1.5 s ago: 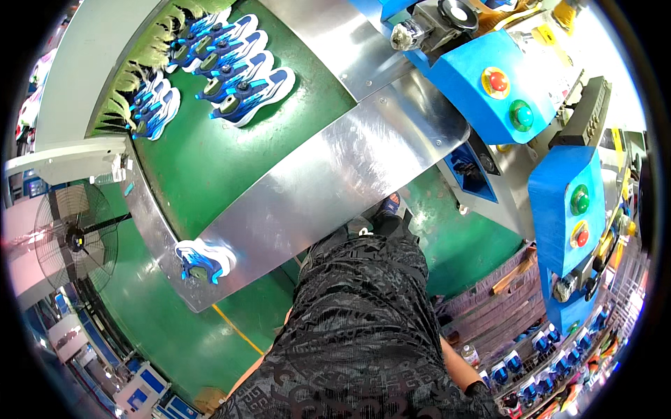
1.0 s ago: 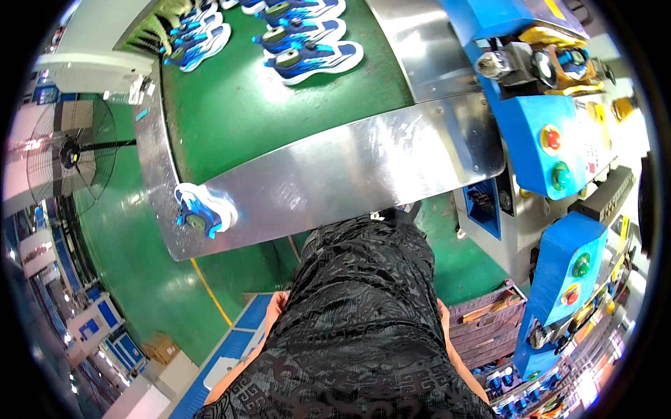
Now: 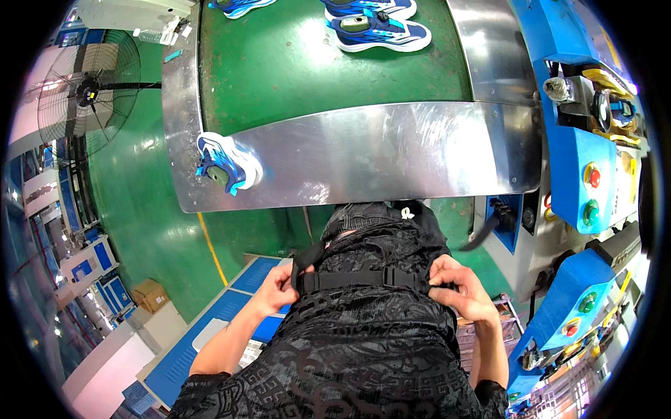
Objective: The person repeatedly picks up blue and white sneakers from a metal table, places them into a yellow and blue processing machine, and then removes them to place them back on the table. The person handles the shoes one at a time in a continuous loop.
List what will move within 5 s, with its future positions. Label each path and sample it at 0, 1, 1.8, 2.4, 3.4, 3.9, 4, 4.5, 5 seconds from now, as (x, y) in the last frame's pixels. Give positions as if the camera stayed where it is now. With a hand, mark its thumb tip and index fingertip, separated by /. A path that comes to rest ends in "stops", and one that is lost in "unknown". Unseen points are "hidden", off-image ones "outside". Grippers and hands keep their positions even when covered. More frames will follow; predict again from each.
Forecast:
blue and white sneaker: (380, 34) (380, 34) (380, 34) (380, 34) (358, 106) (598, 217) (602, 197) (624, 154) (606, 112)
blue and white sneaker: (623, 112) (623, 112) (623, 112) (623, 112) (623, 112) (623, 112) (623, 112) hidden outside
left hand: (297, 293)/(309, 273) (287, 284)/(283, 280) (325, 265)/(332, 251) (292, 84)/(286, 70) (319, 100)/(382, 67) (617, 125)/(609, 75) (618, 111)/(612, 70) (587, 28)/(566, 15) outside/(395, 8)
right hand: (432, 299)/(434, 292) (407, 328)/(406, 313) (414, 256)/(406, 252) (380, 59)/(381, 20) (361, 223)/(427, 144) (586, 262)/(597, 228) (584, 251)/(589, 222) (632, 179)/(624, 171) (609, 102)/(619, 123)

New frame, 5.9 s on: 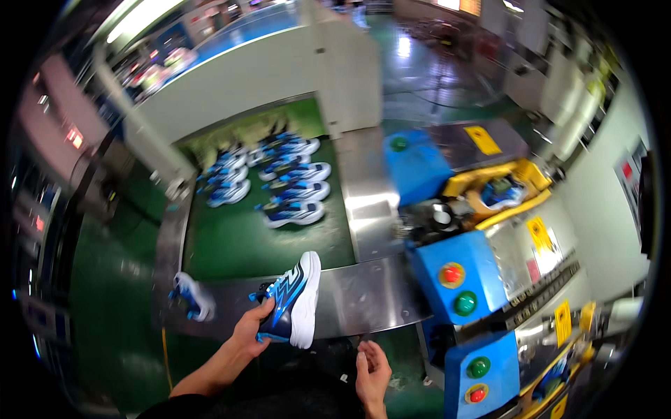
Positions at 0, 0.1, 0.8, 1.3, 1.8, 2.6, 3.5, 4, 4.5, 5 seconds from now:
blue and white sneaker: (288, 301) (265, 300) (256, 308) (256, 308) (256, 308) (256, 308) (256, 308) (256, 308) (256, 308) (273, 322)
blue and white sneaker: (228, 193) (228, 193) (222, 195) (224, 240) (288, 360) hidden (541, 415) hidden hidden hidden
blue and white sneaker: (578, 332) (578, 332) (578, 332) (578, 332) (578, 332) (548, 391) (332, 373) (390, 393) (319, 385) (318, 340)
left hand: (270, 299)/(282, 298) (259, 304)/(261, 300) (236, 247)/(231, 242) (230, 234)/(236, 235) (268, 364)/(315, 324) (544, 408)/(561, 380) (321, 393)/(323, 383) (380, 393)/(384, 386) (316, 395)/(311, 368) (279, 340)/(267, 326)
right hand: (361, 354)/(366, 343) (356, 362)/(359, 351) (231, 208)/(226, 186) (229, 257)/(241, 239) (270, 369)/(309, 354) outside (545, 408)/(555, 413) (482, 404)/(516, 393) (353, 413)/(353, 407) (318, 367)/(346, 354)

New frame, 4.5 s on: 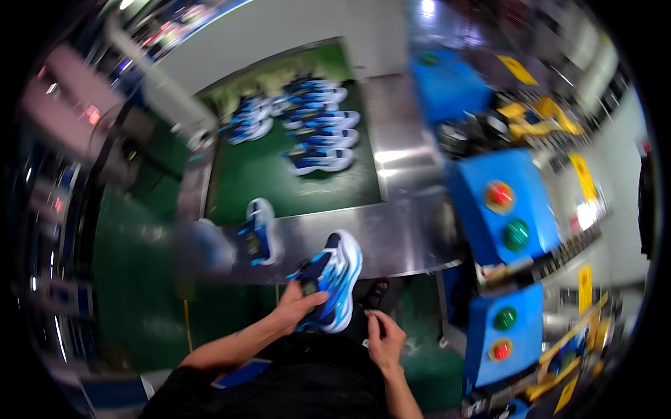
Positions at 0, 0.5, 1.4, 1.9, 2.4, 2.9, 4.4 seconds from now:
blue and white sneaker: (534, 106) (534, 106) (534, 106) (534, 106) (534, 106) (534, 106) (469, 107)
blue and white sneaker: (259, 230) (277, 243) (198, 417) hidden hidden hidden hidden
blue and white sneaker: (330, 281) (330, 242) (154, 418) hidden hidden hidden hidden
blue and white sneaker: (321, 160) (321, 160) (321, 160) (321, 160) (321, 160) (306, 193) (493, 185)
left hand: (328, 295)/(319, 267) (284, 257)/(271, 247) (165, 407)/outside (213, 398)/(224, 413) (242, 180)/(239, 170) (252, 168)/(252, 161) (434, 104)/(442, 107)
right hand: (371, 318)/(370, 311) (327, 278)/(354, 259) (159, 404)/(160, 414) (200, 415)/(205, 418) (269, 174)/(297, 196) (283, 191)/(295, 189) (504, 195)/(498, 201)

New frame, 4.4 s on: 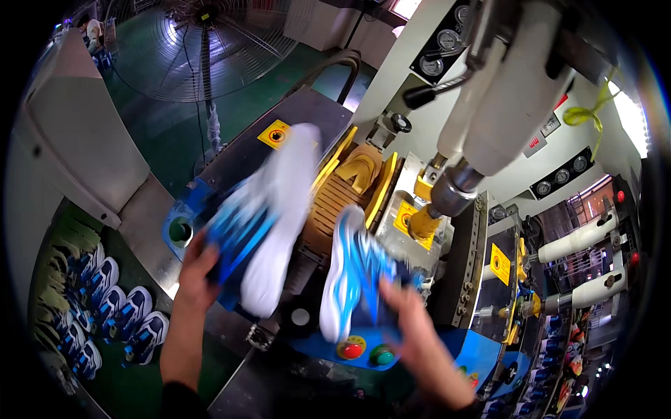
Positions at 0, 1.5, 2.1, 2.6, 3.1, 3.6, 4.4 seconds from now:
blue and white sneaker: (267, 220) outside outside stops
blue and white sneaker: hidden hidden hidden hidden (493, 324) (493, 324) outside
blue and white sneaker: (356, 274) (371, 262) (371, 262) (371, 262) (371, 262) hidden hidden
blue and white sneaker: (86, 358) (86, 358) (86, 358) outside outside (475, 400) (503, 326)
left hand: (217, 243)/(219, 215) outside (132, 404)/(122, 405) (133, 400)/(124, 401) outside (491, 362)/(477, 333) outside
right hand: (382, 282)/(372, 280) outside (103, 393)/(79, 371) outside/(151, 410) outside outside (512, 315)/(503, 312)

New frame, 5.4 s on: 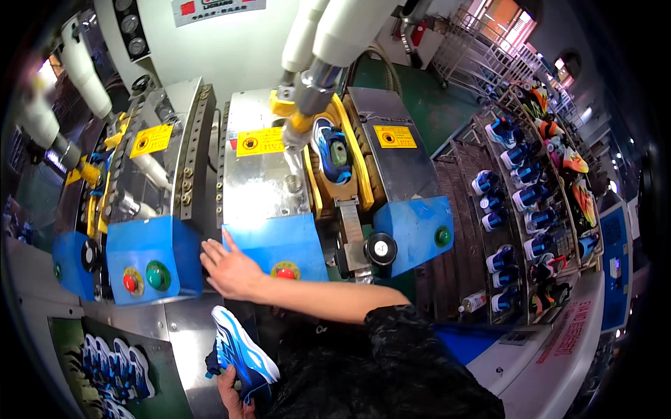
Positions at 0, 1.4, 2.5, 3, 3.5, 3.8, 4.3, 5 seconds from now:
blue and white sneaker: (243, 356) outside hidden hidden hidden hidden hidden hidden
blue and white sneaker: (95, 199) (95, 199) (95, 199) (95, 199) (95, 199) (95, 199) (108, 206) (76, 315)
blue and white sneaker: (137, 368) (137, 368) (137, 368) (153, 381) outside outside (124, 337) (124, 192)
left hand: (226, 367)/(231, 363) outside outside outside outside outside/(158, 417) (117, 216)/(95, 212) (97, 362)/(98, 346)
right hand: (208, 278)/(202, 252) outside outside (159, 381)/(142, 377) unknown

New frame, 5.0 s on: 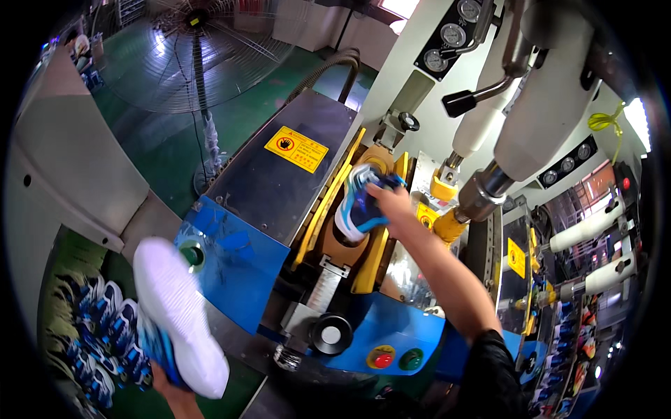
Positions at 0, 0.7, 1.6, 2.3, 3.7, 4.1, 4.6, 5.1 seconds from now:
blue and white sneaker: (178, 319) (247, 417) outside stops
blue and white sneaker: hidden hidden hidden hidden (502, 294) (530, 361) outside outside
blue and white sneaker: (365, 201) (371, 241) (371, 241) hidden hidden hidden hidden hidden
blue and white sneaker: (105, 403) (105, 403) (105, 403) outside (518, 387) (526, 359) (510, 299) (548, 323)
left hand: (150, 364)/(158, 336) outside/(220, 409) outside outside (505, 300)/(503, 281) (538, 366)/(523, 343) outside outside
right hand: (374, 181)/(374, 184) (378, 356)/(401, 318) outside/(316, 418) outside/(122, 414) (517, 404)/(514, 393) (531, 362)/(524, 358) (502, 297)/(511, 288) (512, 353)/(527, 331)

